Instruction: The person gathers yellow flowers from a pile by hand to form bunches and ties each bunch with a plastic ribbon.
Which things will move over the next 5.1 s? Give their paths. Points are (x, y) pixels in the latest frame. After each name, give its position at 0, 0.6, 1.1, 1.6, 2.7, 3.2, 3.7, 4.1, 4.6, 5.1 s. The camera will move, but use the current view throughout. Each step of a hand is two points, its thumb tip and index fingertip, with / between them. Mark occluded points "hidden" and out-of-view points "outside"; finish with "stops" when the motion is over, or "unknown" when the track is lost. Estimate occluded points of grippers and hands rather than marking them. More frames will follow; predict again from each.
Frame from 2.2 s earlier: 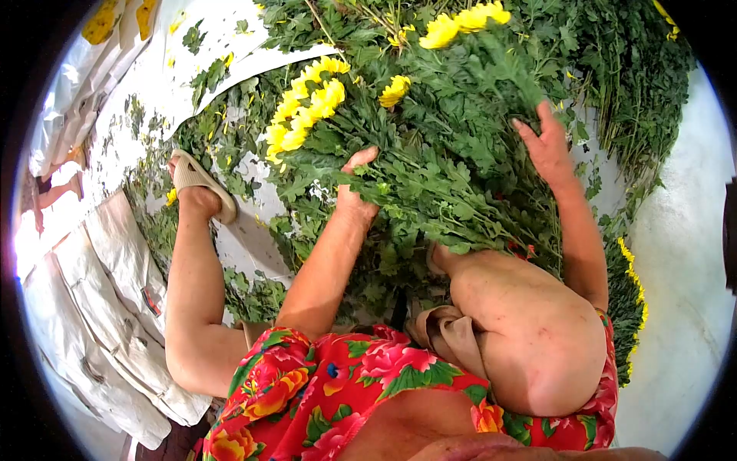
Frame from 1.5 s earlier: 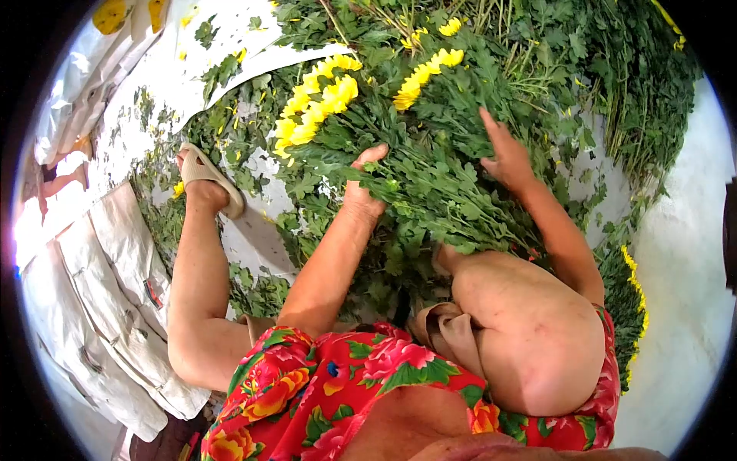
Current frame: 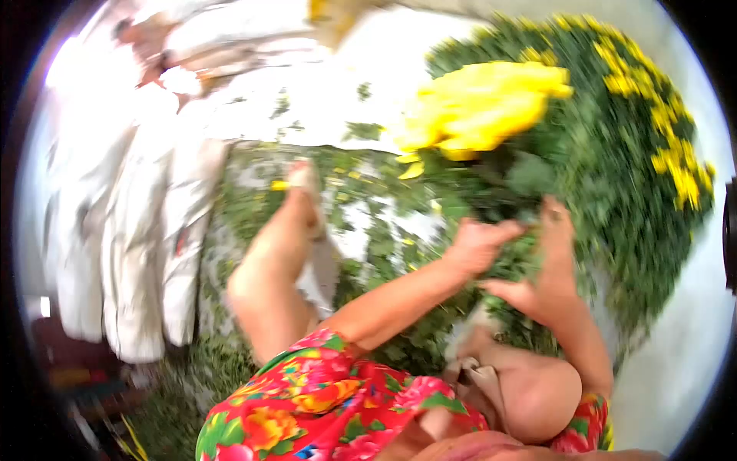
bunch of yellow flowers: (495, 156) (333, 280) (343, 317) (413, 313) (390, 305) (409, 290) (382, 299) (404, 299) (374, 334) (361, 358)
red plastic ribbon: hidden hidden hidden hidden (543, 354) (619, 328) (488, 385) (361, 273) (369, 332) (361, 353)
left hand: (523, 229)/(525, 204) (394, 309)/(404, 281) (395, 315)/(396, 278) (359, 329)/(357, 278) (321, 334)/(322, 312) (322, 347)/(326, 299) (337, 336)/(332, 304) (381, 309)/(378, 274) (336, 302)/(328, 288) (344, 323)/(349, 334)
right hand: (495, 282)/(547, 197) (352, 329)/(369, 290) (391, 353)/(347, 318) (407, 328)/(387, 303) (548, 362)/(552, 358) (592, 335)/(590, 333) (428, 362)/(426, 344) (366, 372)/(366, 371) (372, 314)/(373, 312) (368, 333)/(379, 332)

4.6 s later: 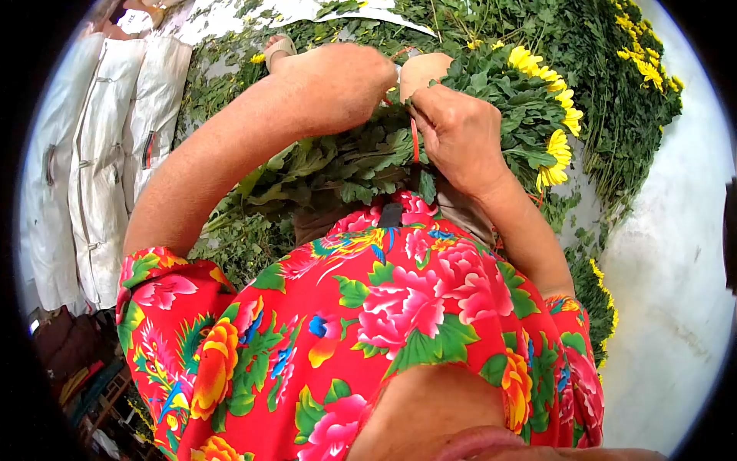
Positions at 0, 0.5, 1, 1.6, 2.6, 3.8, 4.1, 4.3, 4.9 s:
bunch of yellow flowers: (420, 138) (420, 151) (430, 148) (413, 150) (419, 147) (430, 139) (435, 131) (432, 139) (436, 131)
red plastic ribbon: (415, 136) (421, 142) (424, 121) (422, 153) (419, 133) (432, 139) (426, 132) (425, 134) (421, 159)
left hand: (377, 104)/(363, 95) (410, 94)/(407, 118) (422, 126)/(419, 119) (412, 124)/(400, 123) (397, 112)/(392, 104) (417, 104)/(419, 121) (426, 127)/(425, 122) (423, 123)/(421, 121) (416, 141)/(408, 137)
right hand: (420, 112)/(424, 107) (428, 118)/(441, 115) (468, 75)/(478, 71) (436, 146)/(433, 139) (442, 137)/(442, 130) (456, 136)/(456, 137) (441, 122)/(438, 101) (450, 133)/(449, 119) (451, 138)/(440, 121)

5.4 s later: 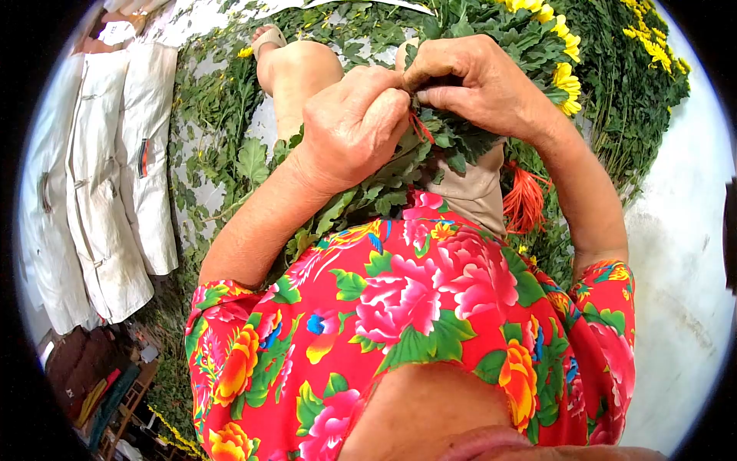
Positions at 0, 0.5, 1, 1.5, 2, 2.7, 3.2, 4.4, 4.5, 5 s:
bunch of yellow flowers: (438, 127) (442, 127) (440, 123) (490, 62) (652, 274) (572, 316) hidden hidden hidden hidden
red plastic ribbon: (418, 122) (420, 121) (411, 112) (428, 76) hidden hidden hidden hidden hidden hidden
left hand: (404, 105)/(401, 103) (395, 114)/(400, 103) (417, 174)/(419, 122) (404, 143)/(430, 59) (549, 17)/outside (347, 12)/(344, 12) (351, 29)/(352, 19) (500, 13)/(509, 25) (501, 6)/(510, 19) outside/(522, 12)
right hand: (427, 98)/(412, 80) (424, 87)/(414, 73) (424, 73)/(417, 56) (412, 197)/(416, 164) (697, 283)/(697, 267) (563, 319)/(578, 333) (571, 122)/(576, 119) (518, 46)/(527, 40) (528, 51)/(529, 36) (520, 52)/(522, 31)

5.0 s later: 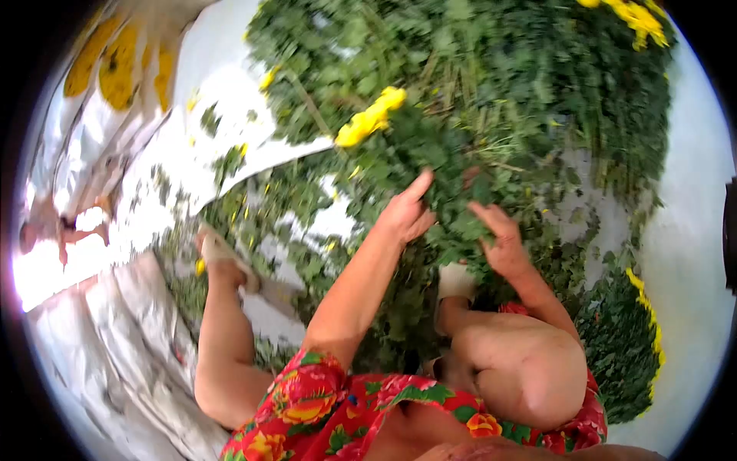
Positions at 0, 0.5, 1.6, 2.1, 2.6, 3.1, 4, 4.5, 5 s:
bunch of yellow flowers: (426, 167) (422, 185) (372, 222) (369, 259) (360, 276) (359, 260) (363, 265) (360, 264) (362, 253)
left hand: (425, 163)/(458, 160) (416, 160)/(431, 163) (363, 187)/(368, 191) (362, 236)/(368, 227) (347, 257)/(359, 246) (347, 249)/(357, 237) (363, 251)/(376, 238) (360, 251)/(374, 237) (364, 244)/(379, 230)
right hand: (473, 234)/(467, 201) (488, 216)/(488, 178) (626, 130)/(656, 124) (529, 257)/(539, 224) (618, 211)/(629, 216) (640, 228)/(649, 218) (548, 175)/(565, 164) (533, 176)/(540, 159) (546, 159)/(557, 143)

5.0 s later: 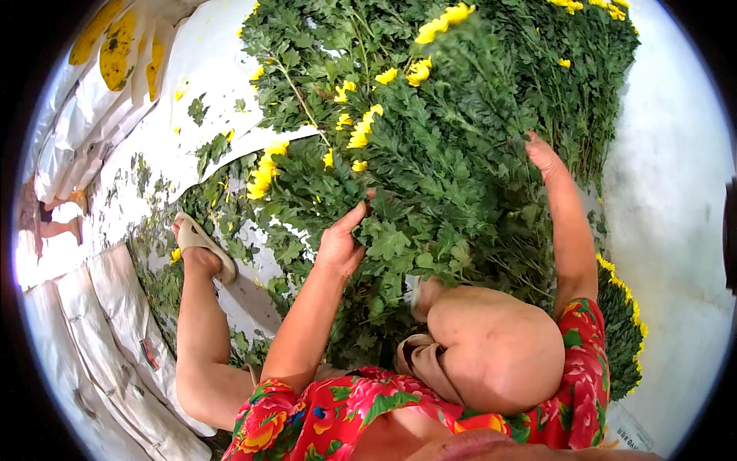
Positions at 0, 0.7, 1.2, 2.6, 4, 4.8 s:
bunch of yellow flowers: (357, 213) (367, 171) (349, 185) (347, 226) (353, 188) (381, 205)
left hand: (360, 203)/(372, 194) (373, 201)/(393, 197) (367, 206)/(379, 196) (346, 221)/(362, 201) (368, 209)/(371, 193) (360, 183)/(368, 173)
right hand: (515, 141)/(524, 131) (461, 202)/(449, 188) (418, 234)/(426, 165) (478, 154)/(490, 140) (435, 252)/(407, 223) (563, 140)/(582, 137)

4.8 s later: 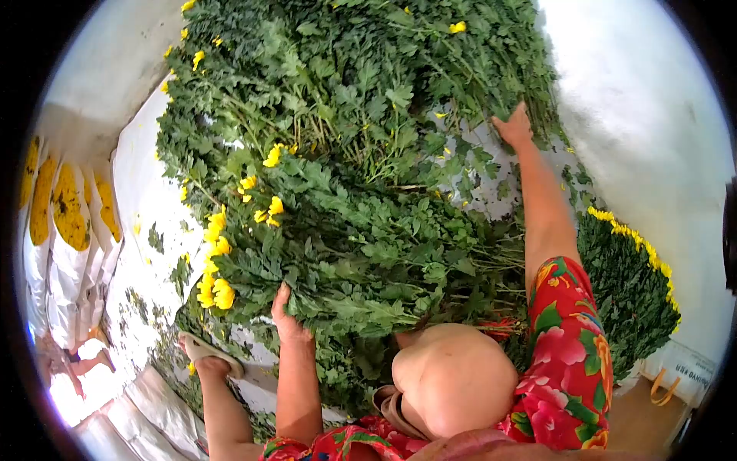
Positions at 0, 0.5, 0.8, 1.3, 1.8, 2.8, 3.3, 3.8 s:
bunch of yellow flowers: (311, 294) (299, 279) (281, 286) (269, 289) (263, 293) (289, 342) (292, 328) (292, 327)
loose yellow flower stems: hidden hidden hidden hidden hidden (373, 151) (359, 169) (340, 217)
left hand: (281, 286)/(290, 267) (281, 279)/(291, 263) (277, 296)/(286, 276) (283, 305)/(292, 282) (283, 314)/(292, 287) (274, 329)/(284, 316) stops
right hand: (496, 115)/(517, 100) (437, 241)/(432, 224) (380, 298)/(353, 287) (324, 296)/(285, 281) (318, 311)/(285, 297) (407, 192)/(409, 163) (388, 195)/(415, 163) (383, 242)/(356, 220)

